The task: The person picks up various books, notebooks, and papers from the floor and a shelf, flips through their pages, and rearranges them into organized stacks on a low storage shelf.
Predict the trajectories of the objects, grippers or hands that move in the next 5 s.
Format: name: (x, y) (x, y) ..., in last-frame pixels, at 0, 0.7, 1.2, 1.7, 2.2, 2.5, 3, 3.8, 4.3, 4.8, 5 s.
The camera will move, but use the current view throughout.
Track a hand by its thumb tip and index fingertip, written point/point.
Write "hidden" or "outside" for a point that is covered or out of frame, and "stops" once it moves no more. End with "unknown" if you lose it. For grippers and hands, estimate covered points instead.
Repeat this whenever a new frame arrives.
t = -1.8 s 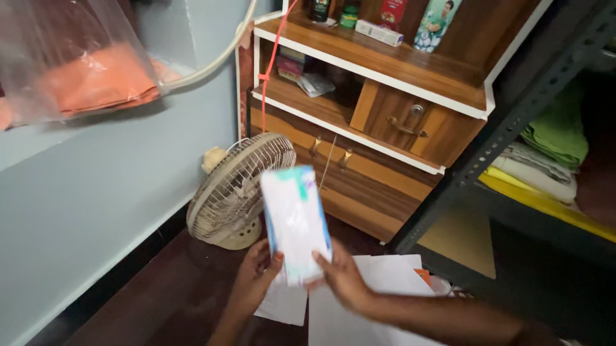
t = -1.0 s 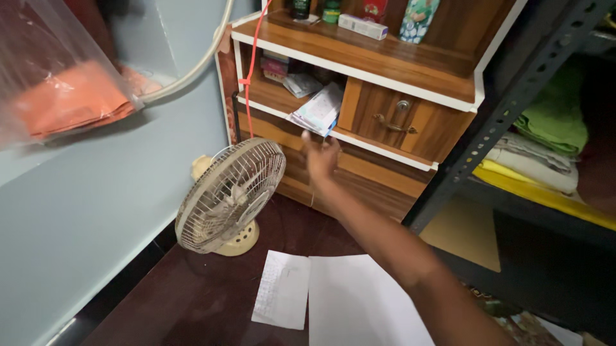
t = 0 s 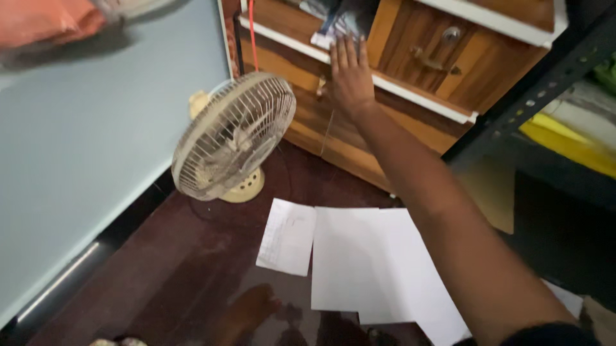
textbook with tree illustration: hidden hidden (539, 295) (539, 295) (539, 295) (539, 295) (539, 295) (539, 295) (546, 300) (547, 316) (551, 320)
left hand: (278, 301)/(269, 299) (286, 292)/(272, 273) (289, 285)/(284, 251) (296, 271)/(290, 238) (409, 276)/(414, 241) (428, 284)/(445, 253) (505, 297)/(551, 275) (540, 336)/(580, 306) (553, 335)/(579, 303) (518, 320)/(514, 309) (508, 322)/(506, 307)
right hand: (312, 86)/(329, 35) (367, 218)/(364, 190) (337, 273)/(333, 245) (372, 276)/(368, 247) (497, 316)/(508, 288) outside/(566, 329) outside outside (543, 333)/(538, 345) outside/(516, 340) outside

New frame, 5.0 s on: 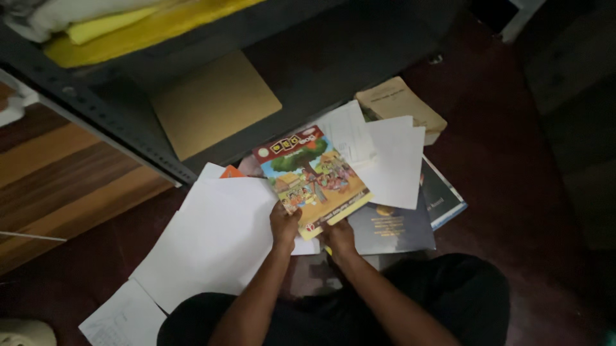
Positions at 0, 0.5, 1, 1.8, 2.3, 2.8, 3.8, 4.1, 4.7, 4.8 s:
textbook with tree illustration: (312, 180) (267, 166) (222, 140) (197, 117) (198, 112) (195, 128) stops
white sheets with handwritten page: (207, 245) (207, 245) (207, 245) (207, 245) (207, 245) (231, 249) (240, 247) (244, 242) (243, 246) (238, 248)
left hand: (301, 209)/(293, 199) (256, 192)/(240, 183) (217, 187)/(206, 181) (244, 174)/(208, 159) (241, 165)/(202, 151) (241, 239)/(214, 202) (221, 283)/(197, 252) (226, 292)/(221, 250) (201, 285)/(163, 267) (177, 293)/(136, 301)
right hand: (323, 219)/(324, 212) (297, 191)/(306, 181) (267, 179)/(268, 163) (246, 159)/(244, 141) (243, 154)/(241, 133) (258, 211)/(254, 185) (249, 193)/(263, 198) (224, 205)/(243, 194) (253, 222)/(250, 199) (247, 226)/(246, 198)

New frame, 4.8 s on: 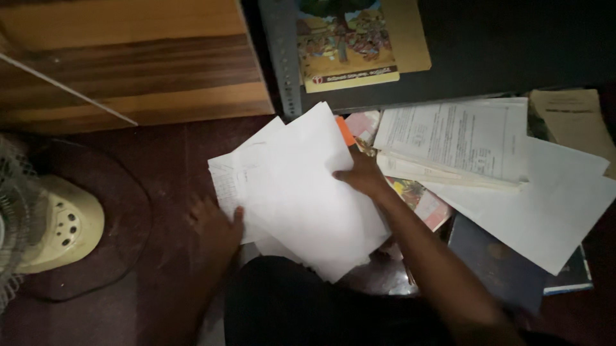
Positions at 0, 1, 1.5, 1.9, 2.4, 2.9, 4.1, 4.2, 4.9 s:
white sheets with handwritten page: (298, 190) (447, 139) (453, 161) (451, 126) (409, 76) (338, 34) stops
Top 10 exam guide book: (346, 133) (346, 133) (346, 133) (346, 133) (346, 133) (346, 133) (331, 190) (342, 190) (378, 175)
left hand: (243, 206)/(203, 193) (376, 148)/(362, 132) (405, 169)/(392, 161) (395, 167)/(389, 164) (362, 123)/(331, 113) (367, 103)/(333, 91) (319, 162)/(285, 168) (335, 164)/(295, 163) (356, 161)/(351, 157)
right hand: (336, 175)/(344, 146) (447, 161)/(462, 151) (450, 188)/(454, 183) (452, 190)/(457, 187) (413, 136)/(418, 129) (368, 71)/(370, 74) (354, 193)/(363, 179) (364, 196)/(373, 179) (413, 210)/(412, 197)

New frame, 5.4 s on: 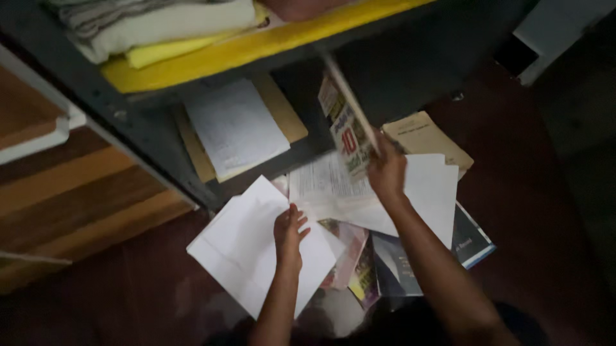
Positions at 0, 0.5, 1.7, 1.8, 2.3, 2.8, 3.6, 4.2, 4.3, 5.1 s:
Top 10 exam guide book: (348, 120) (309, 115) (310, 104) stops
stack of blank white sheets: (255, 245) (255, 245) (255, 245) (255, 245) (272, 264) (277, 269) (345, 232) (363, 218) (359, 217) (324, 202)
left hand: (292, 207)/(296, 209) (304, 204)/(303, 204) (291, 204)/(289, 206) (271, 215)/(263, 219) (236, 268)/(227, 290) (250, 269)/(232, 280) (314, 249)/(299, 239) (327, 243)/(314, 235) (322, 241)/(315, 236) (310, 239)/(299, 233)
right hand: (373, 151)/(377, 129) (311, 150)/(301, 129) (306, 169)/(306, 158) (305, 206)/(303, 193) (313, 264)/(323, 240) (319, 269)/(325, 249) (377, 251)/(381, 238) (373, 246)/(378, 235) (379, 243)/(380, 234) (356, 252)/(356, 246)

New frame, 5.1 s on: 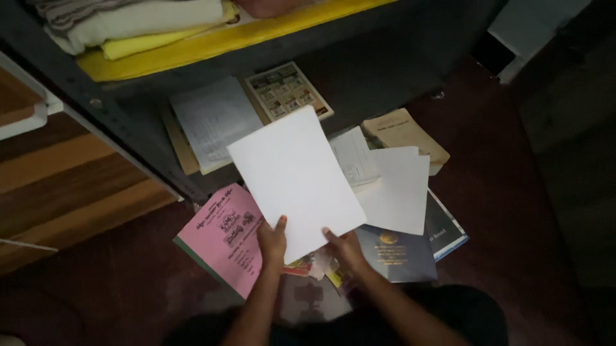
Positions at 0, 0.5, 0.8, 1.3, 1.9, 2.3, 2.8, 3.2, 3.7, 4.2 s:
stack of blank white sheets: (296, 183) (311, 140) (292, 115) (287, 98) (282, 92) stops
pink notebook with green spine: (227, 238) (227, 238) (227, 238) (227, 238) (227, 238) (233, 246) (232, 251) (284, 233) (280, 212) (211, 130)
left hand: (284, 218)/(274, 213) (295, 202)/(277, 198) (299, 200)/(280, 197) (302, 195)/(283, 189) (285, 200)/(266, 195) (220, 252)/(199, 272) (223, 230)/(209, 230) (249, 232)/(241, 228) (245, 213)/(245, 204) (229, 186)/(196, 182)
right hand: (325, 228)/(327, 223) (331, 181)/(331, 185) (314, 143)/(315, 149) (305, 122)/(307, 122) (303, 189)/(302, 182) (277, 245)/(292, 242) (275, 274)/(275, 260) (305, 287)/(311, 266) (319, 244)/(314, 236) (239, 153)/(242, 146)

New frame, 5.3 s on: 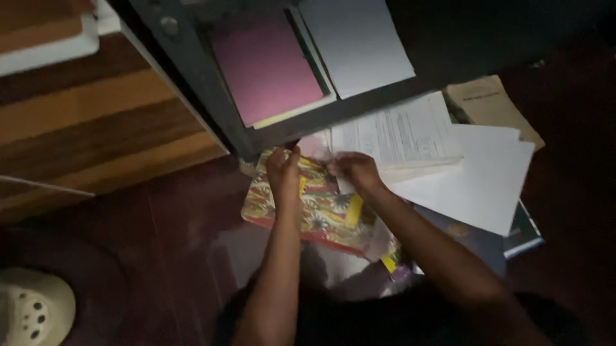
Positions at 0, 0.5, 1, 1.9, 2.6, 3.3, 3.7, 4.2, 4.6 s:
thick book with floral patterned cover: (310, 205) (326, 215) (351, 214) (359, 240) (433, 260) (409, 228) (407, 225) (412, 221) (416, 220)
left hand: (295, 148)/(281, 145) (279, 198)/(267, 207) (304, 197)/(295, 200) (264, 187)/(274, 175) (326, 198)/(310, 179) (344, 218)/(337, 198) (344, 215)/(341, 208) (343, 215)/(334, 197) (345, 214)/(333, 195)
right hand: (339, 162)/(337, 157) (381, 229)/(391, 216) (384, 233)/(393, 215) (362, 268)/(362, 248) (392, 231)/(410, 204) (385, 227)/(392, 214) (390, 222)/(398, 214) (392, 223)/(397, 211) (390, 221)/(396, 209)

